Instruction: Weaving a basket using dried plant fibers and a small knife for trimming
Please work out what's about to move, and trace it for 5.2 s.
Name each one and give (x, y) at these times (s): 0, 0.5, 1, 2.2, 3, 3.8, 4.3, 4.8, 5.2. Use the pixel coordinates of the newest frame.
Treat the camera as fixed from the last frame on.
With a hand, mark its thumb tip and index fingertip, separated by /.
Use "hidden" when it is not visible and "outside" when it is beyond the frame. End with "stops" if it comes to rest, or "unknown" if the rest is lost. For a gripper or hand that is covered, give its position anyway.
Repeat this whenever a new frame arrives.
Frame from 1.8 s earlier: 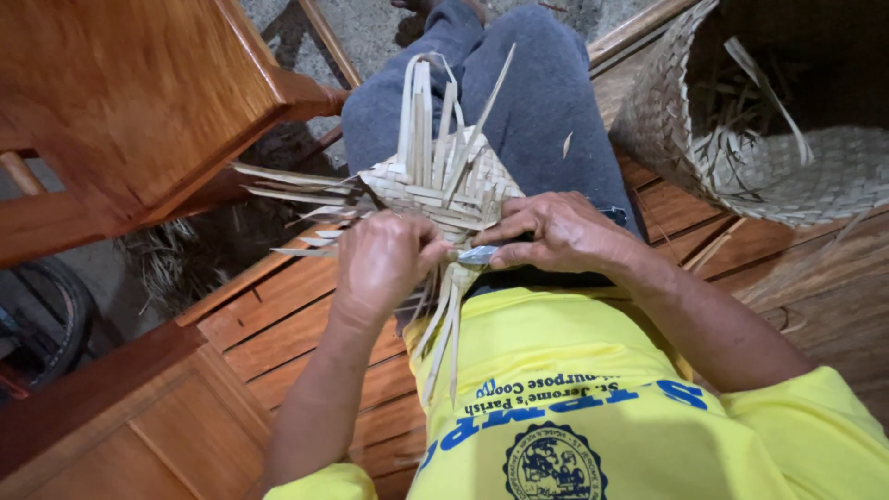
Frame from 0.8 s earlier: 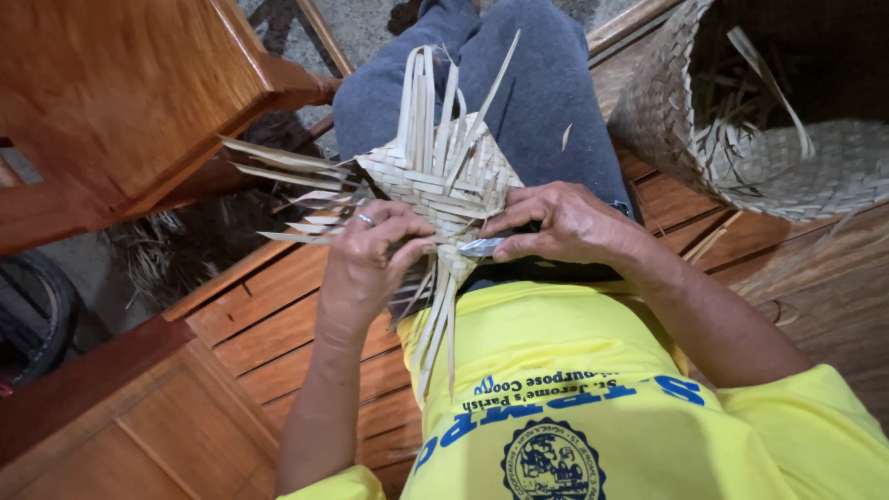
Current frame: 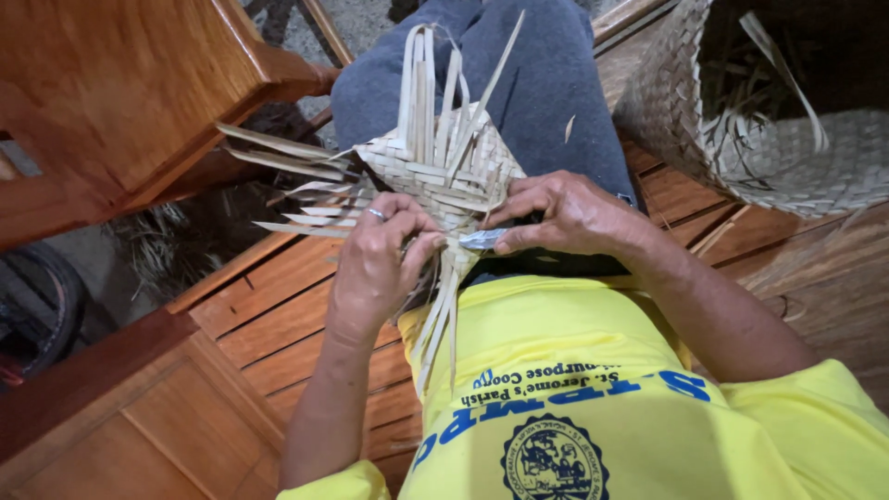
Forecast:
small half-woven basket with loose strips: (440, 175) (440, 173) (438, 171) (420, 171) (417, 166) (433, 171) stops
small knife with dark handle: (495, 239) (487, 225) (491, 220) (484, 258) (484, 229) (523, 259) (556, 223) (471, 240) (472, 243)
left hand: (441, 238)/(434, 236) (453, 237)/(449, 236) (449, 242)/(421, 215) (456, 212)/(449, 227) (448, 204)/(444, 219) (418, 194)/(422, 215) (412, 243)/(421, 215) (442, 234)/(437, 209) (437, 235)/(440, 230)
right hand: (501, 255)/(486, 230) (498, 241)/(481, 216) (499, 232)/(490, 212) (463, 237)/(448, 230) (438, 243)/(451, 231) (525, 244)/(506, 231) (551, 242)/(534, 210) (477, 253)/(462, 226) (478, 256)/(465, 230)

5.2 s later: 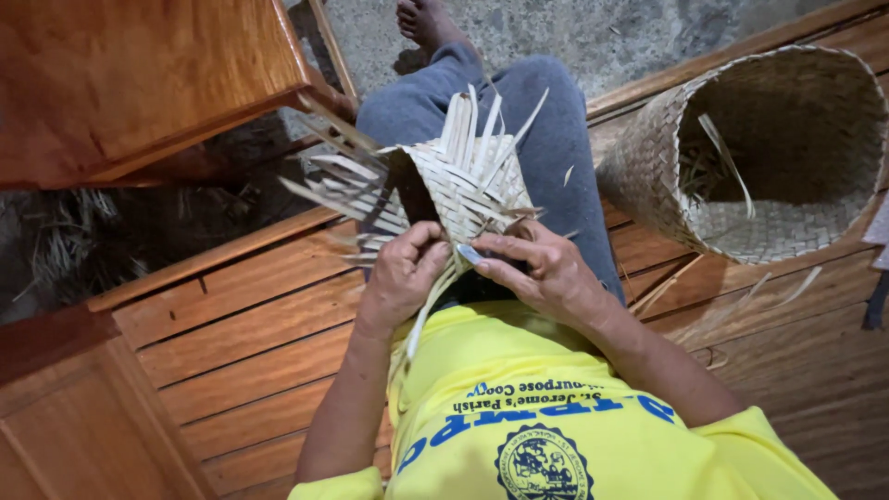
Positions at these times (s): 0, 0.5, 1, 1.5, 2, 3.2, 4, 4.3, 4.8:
left hand: (447, 248)/(449, 245) (456, 246)/(455, 248) (454, 245)/(455, 252) (459, 248)/(456, 254) (452, 251)/(448, 248) (453, 255)/(452, 257) (428, 250)/(446, 235) (449, 266)/(456, 254) (435, 299)/(438, 300)

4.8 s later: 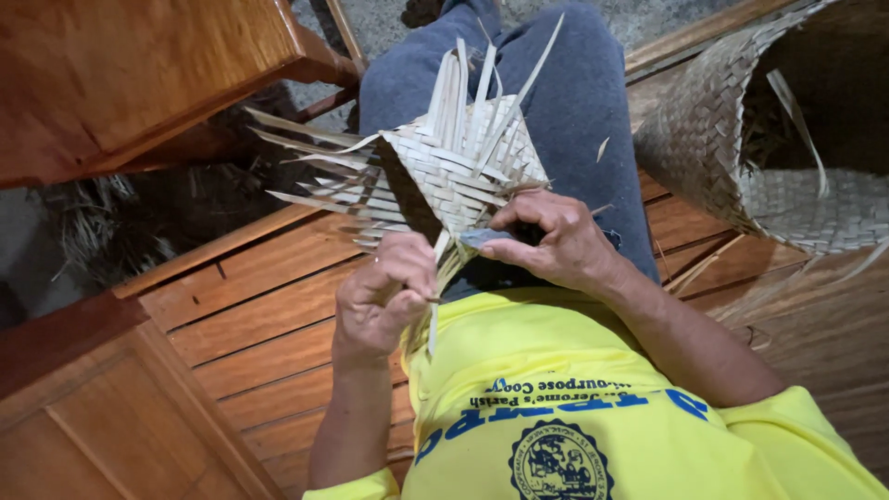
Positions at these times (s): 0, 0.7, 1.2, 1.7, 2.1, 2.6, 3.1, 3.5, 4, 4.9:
small half-woven basket with loose strips: (461, 164) (462, 162) (464, 164) (469, 161) (461, 158) (446, 190) (457, 172) (421, 185) (407, 181) (430, 187)
small knife with dark handle: (493, 239) (493, 237) (494, 237) (505, 235) (491, 249) (489, 250) (445, 237) (447, 239) (434, 236) (488, 274)
left hand: (426, 299)/(432, 296) (424, 244)/(416, 246) (429, 238)/(425, 240) (456, 231)/(446, 234) (453, 213)/(453, 222) (437, 215)/(438, 217) (437, 197)/(439, 201) (408, 205)/(410, 212) (419, 235)/(413, 222) (407, 209)/(411, 210)
right hand: (484, 247)/(496, 227) (486, 246)/(496, 225) (487, 248)/(491, 222) (484, 250)/(491, 227) (494, 254)/(470, 224) (457, 263)/(439, 242) (443, 231)/(448, 221) (433, 244)/(435, 221) (418, 246)/(412, 216) (491, 271)/(474, 256)

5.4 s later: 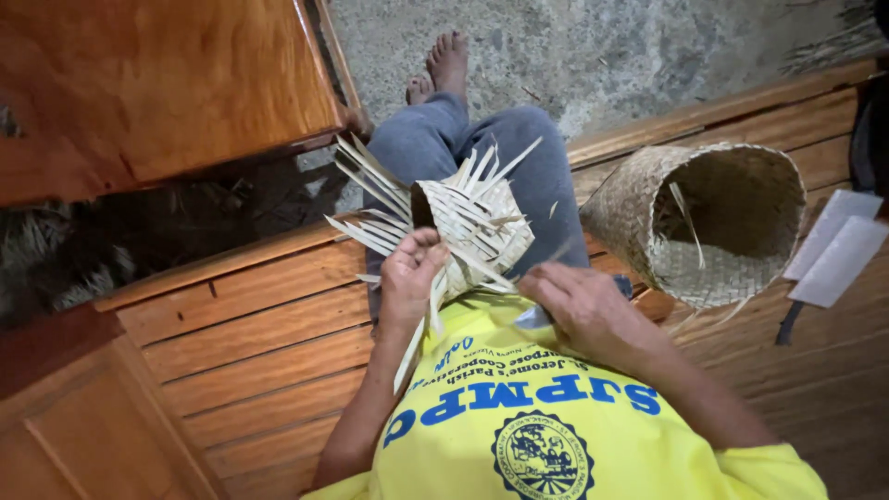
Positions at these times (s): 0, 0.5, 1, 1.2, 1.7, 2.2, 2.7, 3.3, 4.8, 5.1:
small half-woven basket with loose strips: (468, 231) (477, 213) (489, 222) stops
small knife with dark handle: (542, 314) (525, 252) (518, 269) stops
left hand: (443, 246)/(437, 234) (473, 248)/(478, 235) (470, 249)/(469, 228) (477, 247)/(474, 226) (482, 250)/(473, 229) (491, 258)/(483, 245) (478, 268)/(487, 256) (485, 255)/(473, 261) (481, 251)/(474, 251) (489, 255)/(484, 258)
right hand: (520, 319)/(521, 287) (524, 251)/(509, 217) (516, 280)/(510, 255) (515, 276)/(509, 256) (513, 273)/(505, 258) (511, 280)/(519, 261) stops

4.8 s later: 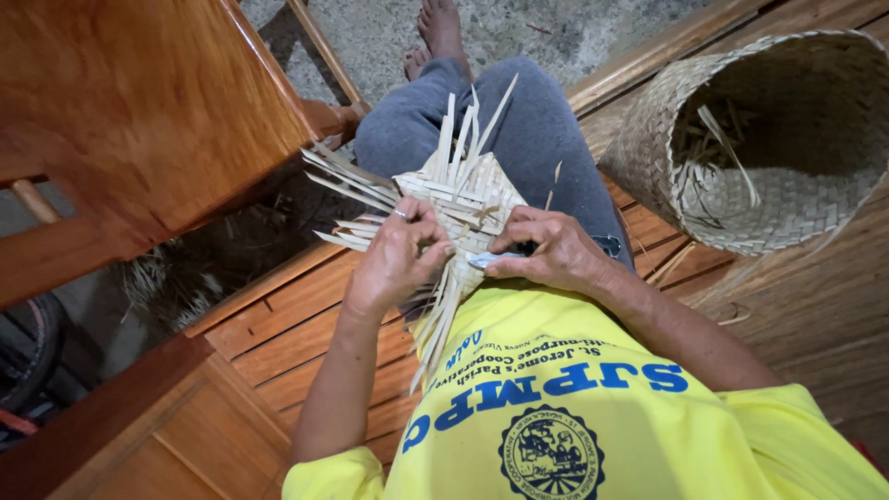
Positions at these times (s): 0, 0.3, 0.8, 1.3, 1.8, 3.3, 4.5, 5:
small half-woven basket with loose strips: (458, 211) (456, 212) (452, 213) (441, 226) (431, 231) (452, 220) stops
small knife with dark handle: (495, 260) (493, 258) (510, 247) (494, 281) (464, 293) (520, 292) (557, 287) (508, 274)
left hand: (449, 249)/(443, 250) (457, 253)/(454, 256) (458, 249)/(446, 252) (445, 280)/(426, 216) (453, 276)/(425, 216) (447, 255)/(450, 248) (446, 264)/(451, 243) (443, 261)/(455, 256)
right hand: (489, 273)/(492, 252) (490, 271)/(493, 251) (492, 266)/(492, 242) (467, 287)/(466, 266) (452, 282)/(445, 274) (525, 293)/(509, 275) (547, 290)/(536, 268) (492, 272)/(480, 256)

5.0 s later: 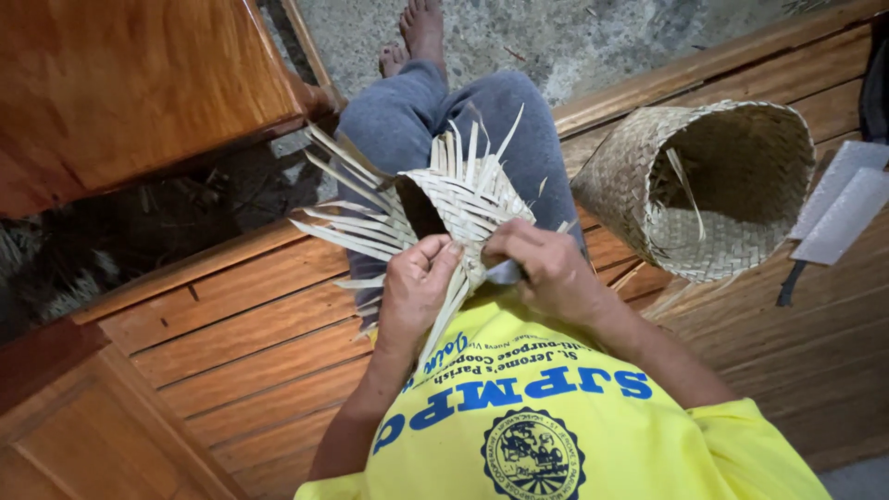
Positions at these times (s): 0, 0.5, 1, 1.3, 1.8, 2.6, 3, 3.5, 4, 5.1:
small half-woven basket with loose strips: (461, 214) (460, 214) (464, 213) (466, 213) (465, 207) (460, 200) (465, 213) (440, 218) (463, 204) (454, 207)
small knife with dark handle: (511, 274) (515, 261) (518, 266) (516, 272) (527, 259) (486, 237) (504, 244) (548, 240) (545, 240) (481, 245)
left hand: (453, 250)/(465, 248) (453, 245)/(463, 259) (463, 257)/(474, 251) (474, 287)/(470, 245) (469, 279)/(461, 240) (471, 257)/(471, 251) (472, 249)/(474, 248) (653, 212)/(675, 162) (367, 163)/(374, 158) (441, 247)/(445, 245)
right hand: (493, 270)/(486, 252) (488, 262)/(483, 244) (490, 260)/(486, 248) (494, 254)/(493, 251) (498, 250)/(495, 255) (488, 234)/(496, 228) (485, 249)/(499, 245) (458, 277)/(466, 266) (476, 258)/(482, 250) (477, 236)/(480, 237)

